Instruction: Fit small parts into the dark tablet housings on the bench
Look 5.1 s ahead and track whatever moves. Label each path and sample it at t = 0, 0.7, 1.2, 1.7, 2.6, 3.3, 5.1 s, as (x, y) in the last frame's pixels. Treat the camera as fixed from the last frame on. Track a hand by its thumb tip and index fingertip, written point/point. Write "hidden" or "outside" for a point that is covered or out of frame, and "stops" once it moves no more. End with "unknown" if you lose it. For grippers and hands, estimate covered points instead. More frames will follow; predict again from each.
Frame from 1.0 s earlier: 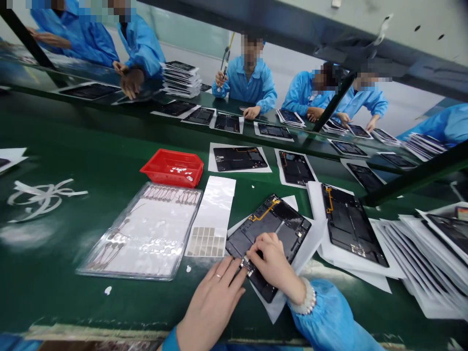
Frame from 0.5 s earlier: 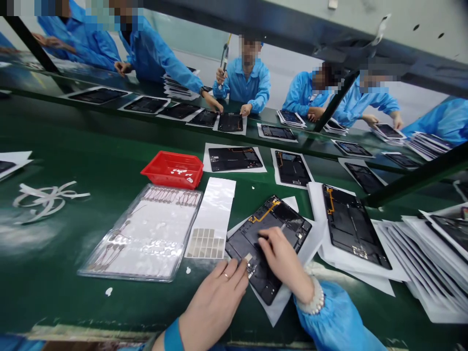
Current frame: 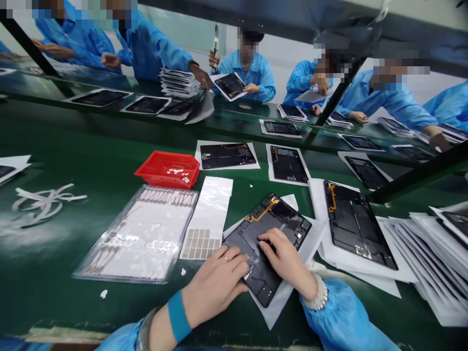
small thin flex cable part: hidden hidden hidden hidden (136, 244) (165, 241) hidden
left hand: (246, 283)/(246, 270) (248, 297)/(247, 270) (107, 223)/(118, 224) (111, 225)/(118, 231) (122, 262)/(125, 250) (114, 249)/(119, 229) unknown
right hand: (262, 242)/(258, 241) (262, 244)/(258, 243) (259, 247)/(259, 246) (228, 258)/(232, 260) (140, 246)/(141, 247) (170, 248)/(172, 251) (295, 238)/(299, 238)

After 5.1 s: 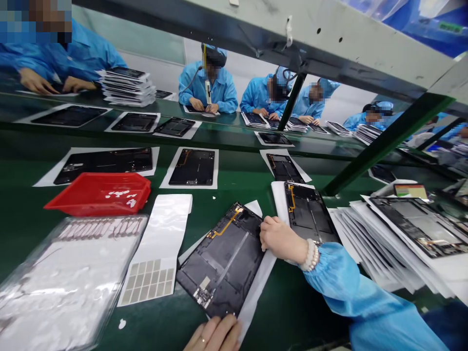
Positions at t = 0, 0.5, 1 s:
right hand: (261, 245)/(265, 243) (258, 224)/(263, 217) (258, 211)/(263, 216)

